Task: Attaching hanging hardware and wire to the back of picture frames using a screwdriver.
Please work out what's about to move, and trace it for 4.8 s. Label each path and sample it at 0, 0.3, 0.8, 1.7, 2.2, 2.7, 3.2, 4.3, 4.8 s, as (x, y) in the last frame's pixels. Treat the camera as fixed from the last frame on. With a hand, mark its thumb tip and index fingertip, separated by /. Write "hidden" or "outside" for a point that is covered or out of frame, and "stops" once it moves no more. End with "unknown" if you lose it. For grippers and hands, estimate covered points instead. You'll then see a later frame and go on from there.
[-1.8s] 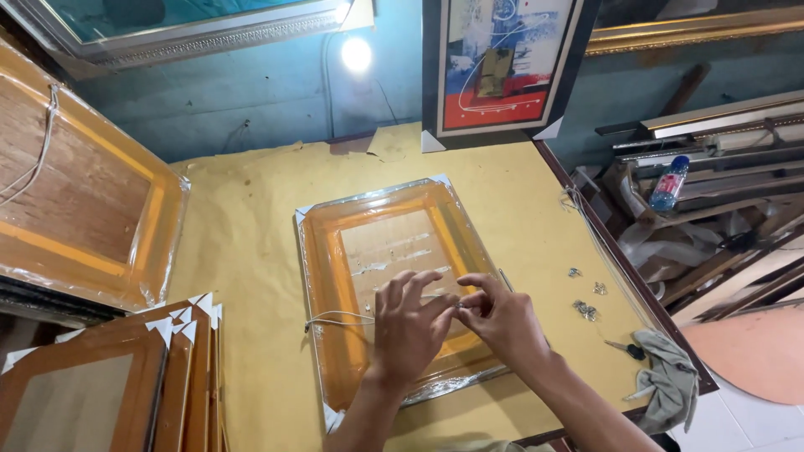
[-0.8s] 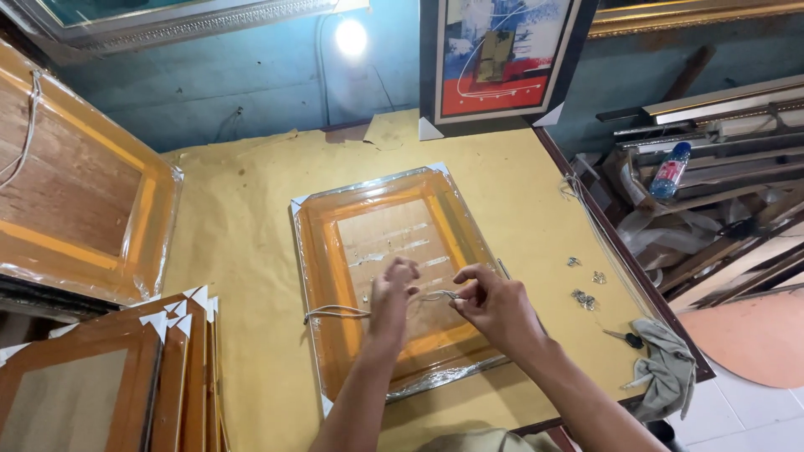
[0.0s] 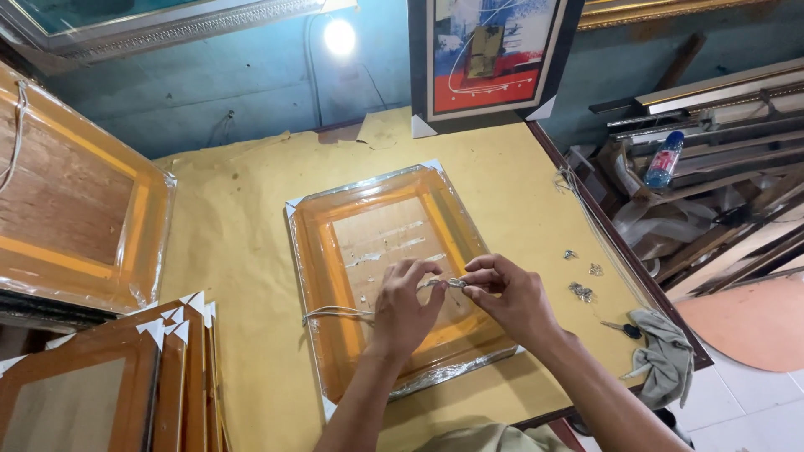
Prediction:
small metal ring hanger: (457, 284) (461, 285) (462, 278) (458, 273) (457, 273) (454, 269) (458, 271) (453, 267) (451, 268)
left hand: (441, 281)/(442, 274) (455, 290)/(454, 282) (452, 284)/(452, 282) (455, 286)/(453, 281) (456, 281)/(455, 278) (455, 284)/(453, 280) (457, 280)/(457, 275) (438, 271)/(443, 268) (443, 271)/(445, 270)
right hand: (469, 292)/(467, 269) (471, 292)/(466, 263) (470, 285)/(472, 262) (463, 280)/(473, 276) (468, 281)/(495, 275) (462, 279)/(473, 267) (469, 277)/(468, 259) (464, 271)/(460, 274) (449, 280)/(456, 279)

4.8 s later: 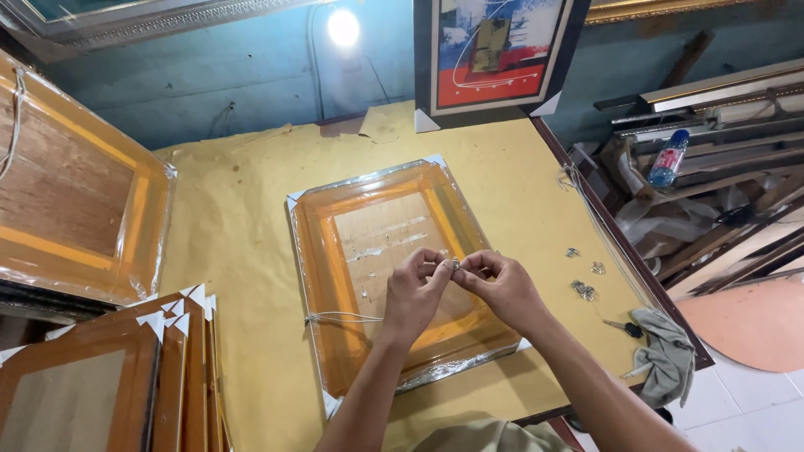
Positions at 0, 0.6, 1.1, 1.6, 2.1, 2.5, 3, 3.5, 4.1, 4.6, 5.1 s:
white hanging cord: (364, 318) (363, 316) (361, 317) (355, 317) (375, 307) (398, 289) (381, 296) (400, 288) (413, 270) (411, 267) (407, 265)
small metal ring hanger: (455, 264) (447, 255) (452, 259) (461, 271) (497, 254) (481, 294) (471, 298) hidden hidden hidden hidden
small metal ring hanger: (308, 319) (308, 319) (308, 319) (308, 319) (308, 319) (308, 319) (305, 321) (394, 306) (436, 299) (436, 290) (420, 283)
left hand: (447, 266)/(449, 266) (443, 257)/(446, 253) (449, 265)/(451, 259) (441, 275)/(439, 271) (365, 264)/(369, 274) (376, 278)/(376, 270) (309, 340)/(306, 317) (401, 305)/(406, 301) (429, 292)/(431, 307) (431, 285)/(431, 298) (414, 285)/(411, 301)
right hand: (452, 276)/(459, 274) (470, 266)/(465, 292) (457, 265)/(456, 260) (465, 270)/(457, 272) (500, 247)/(495, 247) (480, 289)/(477, 287) (477, 288)/(475, 293) (439, 293)/(432, 287) (439, 300)/(439, 288) (445, 289)/(456, 275) (428, 281)/(430, 272)

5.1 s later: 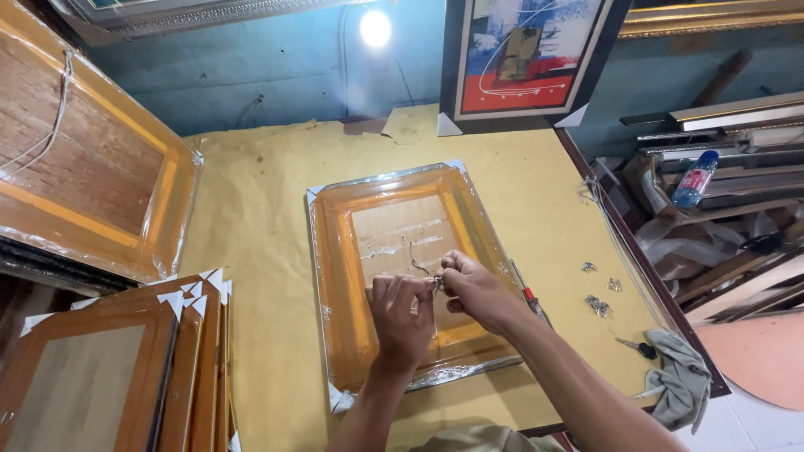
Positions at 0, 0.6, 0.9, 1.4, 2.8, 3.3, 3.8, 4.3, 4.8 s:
white hanging cord: (423, 266) (442, 273) (434, 257) (456, 242) (502, 248) (521, 207) (596, 247) (615, 267) (623, 268)
small metal ring hanger: (436, 284) (443, 279) (368, 264) (347, 261) (382, 298) (382, 297) (382, 297) hidden hidden
left hand: (429, 286)/(425, 302) (436, 279)/(436, 277) (367, 267)/(366, 267) (348, 264)/(344, 262) (386, 299)/(384, 298) (523, 230)/(523, 221) (540, 179)/(533, 191) (623, 171)/(622, 178) (616, 196)/(622, 179)
right hand: (443, 283)/(446, 275) (460, 276)/(466, 272) (510, 251)/(507, 252) (579, 223)/(581, 223) (574, 211)/(564, 206) (546, 203)/(550, 196) (756, 298)/(751, 299) (740, 349)/(725, 345) (757, 352)/(738, 340)

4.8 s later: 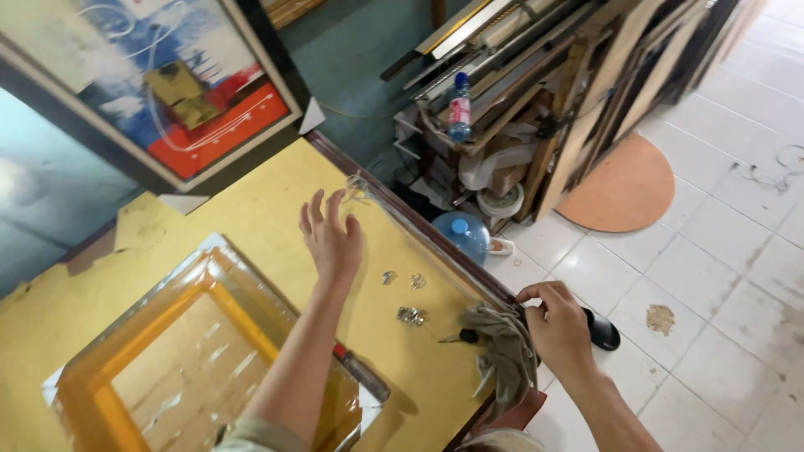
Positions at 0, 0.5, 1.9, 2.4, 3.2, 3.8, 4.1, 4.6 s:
white hanging cord: (430, 252) (416, 238) stops
left hand: (348, 219)/(345, 195) outside outside outside outside outside outside outside
right hand: (537, 309)/(519, 304) (293, 450)/(288, 442) outside outside outside outside outside outside

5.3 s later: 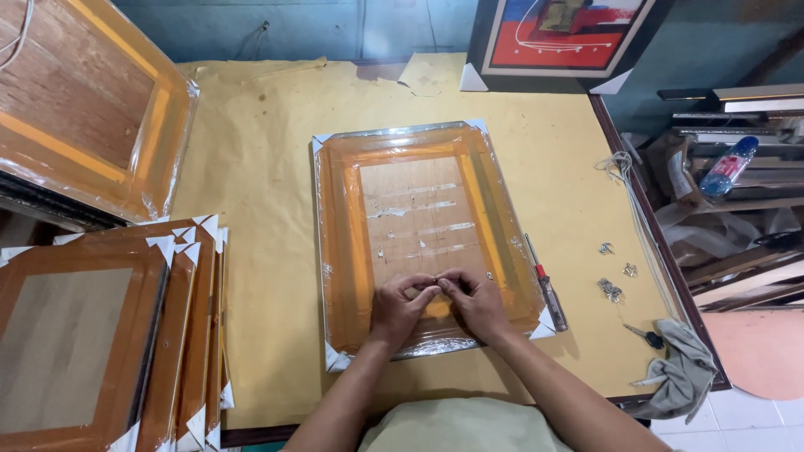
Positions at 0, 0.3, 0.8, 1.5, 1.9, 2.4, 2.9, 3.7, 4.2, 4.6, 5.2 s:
small metal ring hanger: (436, 280) (435, 280) (435, 282) (434, 287) (432, 284) (436, 291) (435, 286) (506, 273) (647, 279) (642, 282) hidden
small screw: hidden hidden hidden hidden hidden hidden (440, 286) (661, 263) (654, 261) (662, 266) hidden
left hand: (435, 290)/(434, 281) (428, 288)/(432, 280) (429, 284)/(431, 277) (430, 290)/(430, 288) (431, 289)/(434, 289) (436, 301)/(430, 298) (431, 289)/(430, 288) (507, 273)/(505, 277) (636, 276)/(644, 274) (631, 277)/(637, 271) (480, 275)/(483, 268)
right hand: (442, 277)/(441, 275) (444, 276)/(439, 277) (441, 273)/(438, 273) (433, 288)/(436, 282) (436, 281)/(438, 277) (441, 292)/(443, 286) (443, 277)/(439, 272) (663, 266)/(659, 264) (661, 265)/(652, 260) (681, 264)/(668, 254) (576, 292)/(573, 295)

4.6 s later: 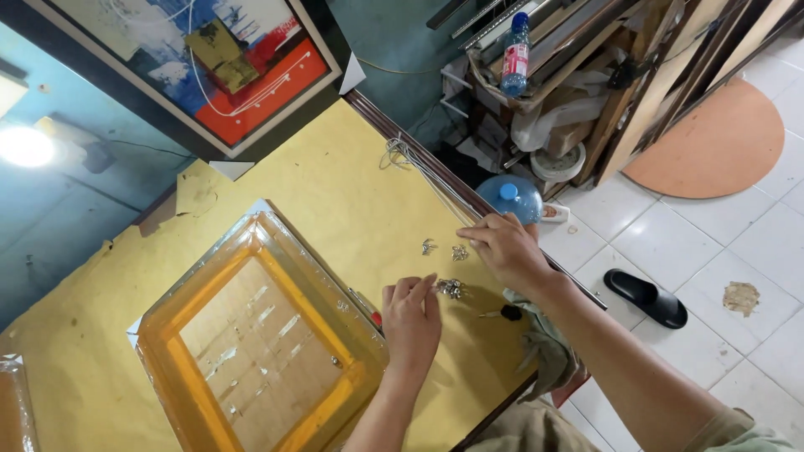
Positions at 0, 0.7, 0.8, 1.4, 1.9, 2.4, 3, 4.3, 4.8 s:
small metal ring hanger: (337, 362) (337, 362) (337, 362) (319, 376) (307, 386) (305, 392) stops
left hand: (432, 292)/(435, 280) (293, 399)/(294, 386) (288, 415)/(288, 400) (262, 432)/(267, 415) (272, 428)/(273, 415) (270, 435)/(268, 427) (272, 435)/(271, 432) stops
right hand: (473, 241)/(460, 235) (374, 361)/(382, 359) (352, 371)/(352, 366) (285, 397)/(293, 393) (290, 402)/(293, 404) (284, 409)/(289, 411) (302, 398)/(302, 395) (280, 419)/(281, 415) (288, 416)/(288, 410)

